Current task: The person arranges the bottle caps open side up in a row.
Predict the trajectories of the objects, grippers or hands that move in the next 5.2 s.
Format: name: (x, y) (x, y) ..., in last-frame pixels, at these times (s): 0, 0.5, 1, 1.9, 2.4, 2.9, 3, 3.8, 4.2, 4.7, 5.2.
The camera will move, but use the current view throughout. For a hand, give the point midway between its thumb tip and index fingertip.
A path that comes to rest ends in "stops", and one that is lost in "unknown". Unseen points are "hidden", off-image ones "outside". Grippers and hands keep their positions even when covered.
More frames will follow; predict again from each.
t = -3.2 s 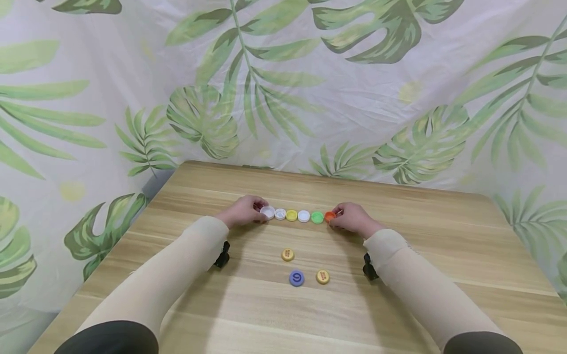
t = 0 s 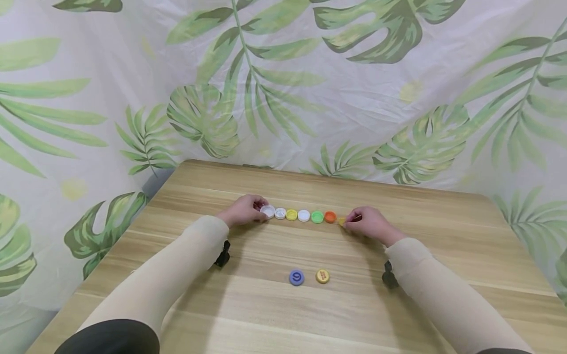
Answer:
blue bottle cap: (296, 277) (296, 277) (296, 277) (296, 277) (296, 277) (296, 277) (295, 276) (307, 248) (318, 233) (328, 219) (349, 212)
right hand: (334, 224) (335, 219) (336, 217) (333, 217) (309, 222) (277, 269) (277, 273) (293, 252) (304, 237) (316, 221) (337, 211)

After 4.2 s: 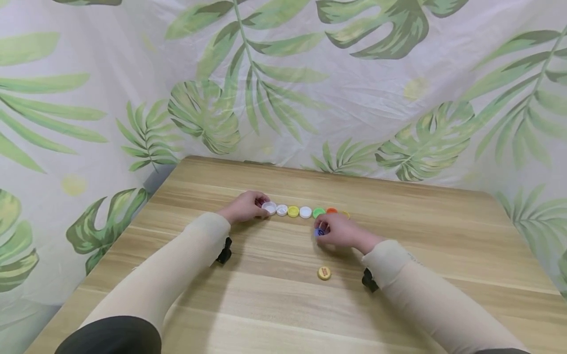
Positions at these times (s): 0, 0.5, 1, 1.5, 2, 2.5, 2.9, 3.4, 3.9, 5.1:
blue bottle cap: (319, 231) (330, 217) (351, 210) (360, 215) (358, 215) stops
gold bottle cap: (324, 272) (324, 272) (324, 272) (324, 272) (324, 272) (324, 272) (324, 272) (324, 272) (323, 267) (362, 214)
right hand: (305, 235) (317, 219) (339, 208) (349, 215) (347, 216) (345, 218) (344, 217) (326, 224) (310, 267) (350, 208)

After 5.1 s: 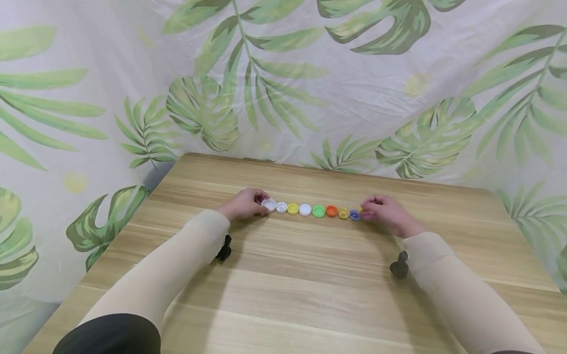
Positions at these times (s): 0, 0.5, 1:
right hand: (350, 206) (360, 216) (355, 211)

